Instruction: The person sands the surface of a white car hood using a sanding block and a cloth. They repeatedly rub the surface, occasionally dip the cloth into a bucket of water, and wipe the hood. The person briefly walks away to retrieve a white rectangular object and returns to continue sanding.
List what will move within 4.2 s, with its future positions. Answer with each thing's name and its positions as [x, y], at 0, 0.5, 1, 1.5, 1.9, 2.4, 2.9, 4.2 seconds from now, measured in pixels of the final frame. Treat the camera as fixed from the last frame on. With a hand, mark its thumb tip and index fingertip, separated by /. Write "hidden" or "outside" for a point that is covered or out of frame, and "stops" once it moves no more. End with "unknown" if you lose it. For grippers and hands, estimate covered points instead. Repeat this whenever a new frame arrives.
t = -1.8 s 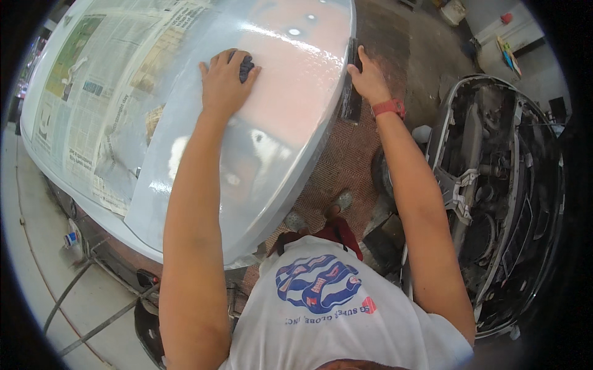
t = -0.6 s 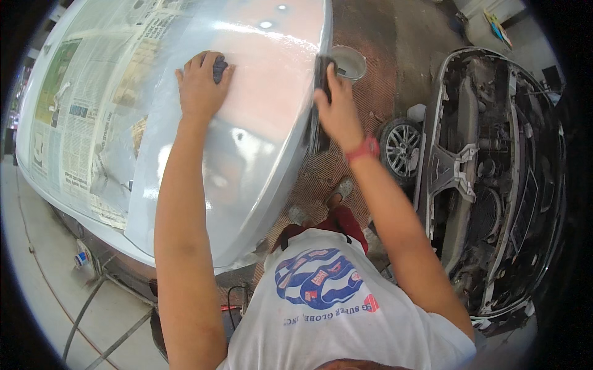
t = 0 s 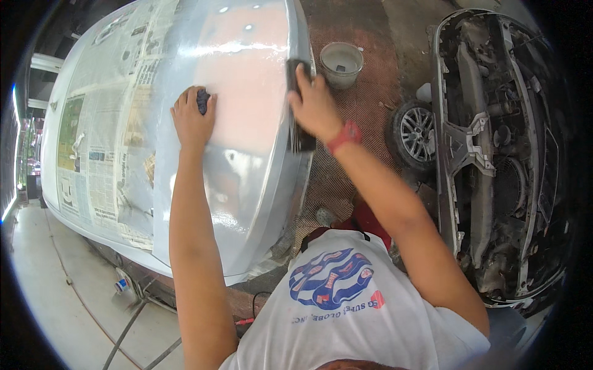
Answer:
long black sanding block: [300, 107] [301, 109] [415, 139] [431, 108] [435, 78] [367, 42] [351, 59] [348, 51]
dark blue cloth: [201, 100] [194, 105] [260, 164] [261, 57] [255, 89] [339, 37] [342, 58] [340, 48]
left hand: [211, 98]/[200, 91] [205, 100]/[191, 94] [272, 154]/[258, 154] [287, 65]/[257, 66] [282, 94]/[257, 88] [343, 8]/outside [287, 8]/outside [283, 12]/outside
right hand: [290, 103]/[298, 74] [292, 112]/[290, 79] [412, 144]/[407, 121] [426, 107]/[427, 84] [439, 70]/[435, 69] [374, 29]/[355, 33] [350, 49]/[345, 58] [343, 41]/[343, 51]

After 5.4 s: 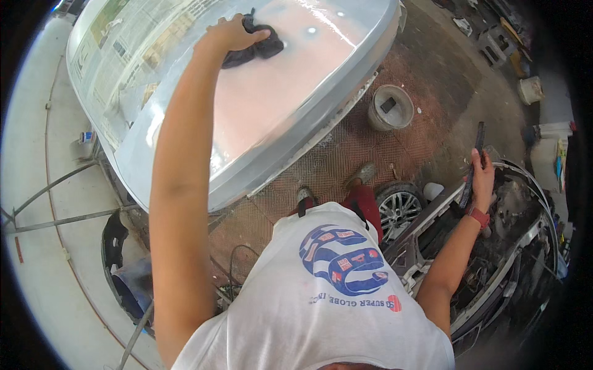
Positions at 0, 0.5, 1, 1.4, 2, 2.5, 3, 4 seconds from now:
long black sanding block: [473, 166] [427, 174] [426, 201] [349, 180] [297, 138] [308, 134] [300, 131] [310, 124]
dark blue cloth: [254, 44] [290, 77] [225, 132] [288, 90] [214, 70] [216, 73] stops
left hand: [271, 36]/[251, 25] [292, 94]/[294, 80] [228, 137]/[226, 122] [290, 91]/[297, 81] [219, 69]/[224, 59] [222, 70]/[226, 61] stops
right hand: [474, 148]/[479, 149] [428, 159]/[428, 155] [433, 185]/[434, 180] [357, 162]/[371, 147] [295, 121]/[330, 107] [304, 116]/[338, 104] [299, 117]/[331, 100] [309, 105]/[339, 88]

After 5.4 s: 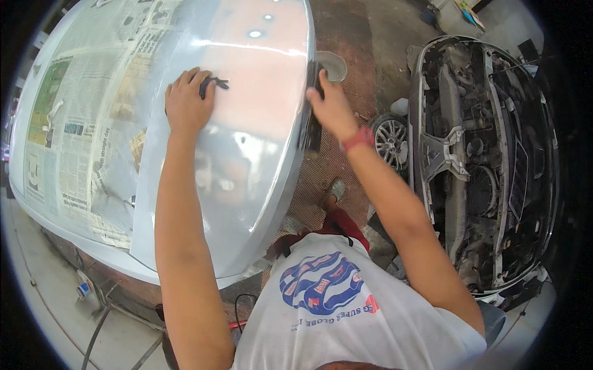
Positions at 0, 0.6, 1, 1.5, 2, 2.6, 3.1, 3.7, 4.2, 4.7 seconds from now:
long black sanding block: [312, 107] [305, 127] [305, 129] [390, 168] [392, 187] [394, 185] [398, 182] [402, 188] [388, 139] [312, 112]
dark blue cloth: [208, 85] [199, 93] [195, 88] [206, 87] [206, 87] [206, 87] [206, 87] [206, 87] [179, 98] [277, 53]
left hand: [214, 80]/[209, 72] [203, 89]/[200, 79] [203, 85]/[190, 65] [293, 183]/[277, 145] [303, 90]/[300, 57] [289, 193]/[276, 158] [301, 118]/[296, 77] [287, 171]/[279, 131] [193, 98]/[166, 86] [277, 58]/[277, 47]
right hand: [310, 95]/[325, 70] [298, 119]/[308, 89] [301, 136]/[298, 104] [387, 168]/[384, 149] [390, 185]/[390, 167] [391, 182]/[392, 165] [396, 176]/[397, 160] [399, 185]/[402, 170] [384, 132]/[389, 110] [303, 106]/[311, 75]

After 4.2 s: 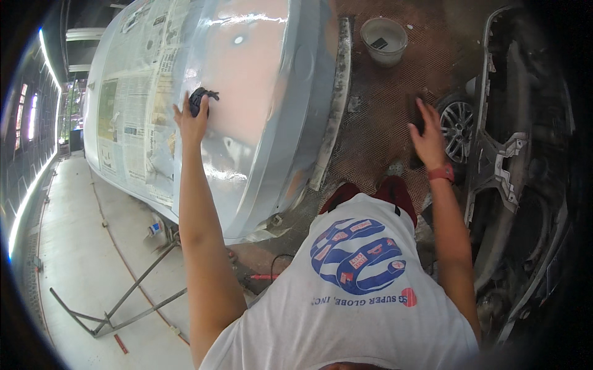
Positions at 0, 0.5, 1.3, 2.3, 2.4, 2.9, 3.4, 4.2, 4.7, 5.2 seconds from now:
long black sanding block: [416, 137] [299, 109] [299, 109] [319, 89] [313, 99] [300, 113] [288, 117] [459, 154] [446, 87] [346, 12]
dark blue cloth: [198, 101] [250, 60] [230, 77] [228, 78] [228, 75] [226, 80] [224, 81] [265, 90] outside outside
left hand: [210, 99]/[189, 92] [254, 64]/[253, 53] [236, 78]/[229, 66] [236, 78]/[228, 67] [235, 78]/[228, 67] [234, 79]/[228, 68] [231, 80]/[227, 67] [272, 90]/[266, 84] outside outside
right hand: [414, 127]/[421, 100] [289, 104]/[294, 72] [289, 101]/[304, 72] [311, 72]/[328, 50] [307, 82]/[325, 61] [298, 96]/[315, 74] [276, 111]/[281, 80] [458, 141]/[470, 124] [444, 79]/[454, 62] [342, 1]/outside

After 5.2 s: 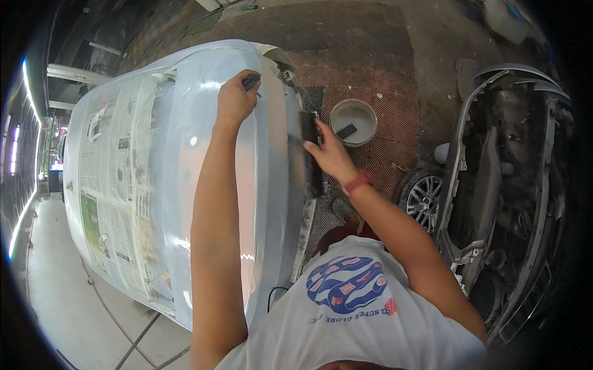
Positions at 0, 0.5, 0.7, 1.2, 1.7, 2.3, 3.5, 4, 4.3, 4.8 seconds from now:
long black sanding block: [311, 154] [280, 112] [282, 109] [283, 139] [283, 111] [287, 98] [285, 97] [287, 87] [279, 138] [288, 127]
dark blue cloth: [250, 82] [240, 93] [241, 92] [245, 88] stops
left hand: [261, 80]/[254, 77] [248, 95]/[236, 83] [250, 94]/[239, 82] stops
right hand: [307, 143]/[320, 121] [272, 110]/[290, 79] [276, 105]/[291, 72] [278, 136]/[296, 102] [278, 105]/[298, 76] [281, 100]/[300, 76] [278, 97]/[296, 72] [282, 84]/[301, 62] [277, 135]/[297, 104] [284, 129]/[302, 100]

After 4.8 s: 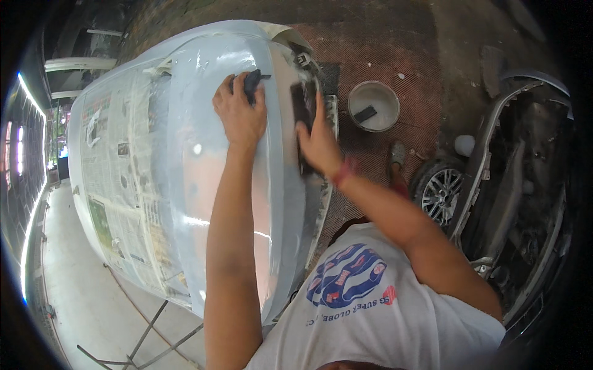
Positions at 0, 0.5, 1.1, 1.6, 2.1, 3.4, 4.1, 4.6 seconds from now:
long black sanding block: [306, 129] [306, 96] [304, 90] [298, 161] [297, 131] [304, 124] [300, 139] [296, 144]
dark blue cloth: [251, 84] [253, 82] [249, 84] [249, 87] [247, 88] [255, 87] [262, 97] [258, 98]
left hand: [260, 88]/[246, 74] [260, 86]/[248, 72] [259, 85]/[245, 72] [257, 90]/[244, 76] [256, 90]/[243, 75] [263, 87]/[250, 82] [269, 91]/[265, 85] [266, 88]/[258, 89]
right hand: [301, 131]/[322, 97] [299, 95]/[319, 65] [293, 81]/[316, 56] [289, 155]/[298, 119] [289, 128]/[300, 96] [295, 123]/[303, 91] [293, 130]/[303, 98] [287, 130]/[293, 97]

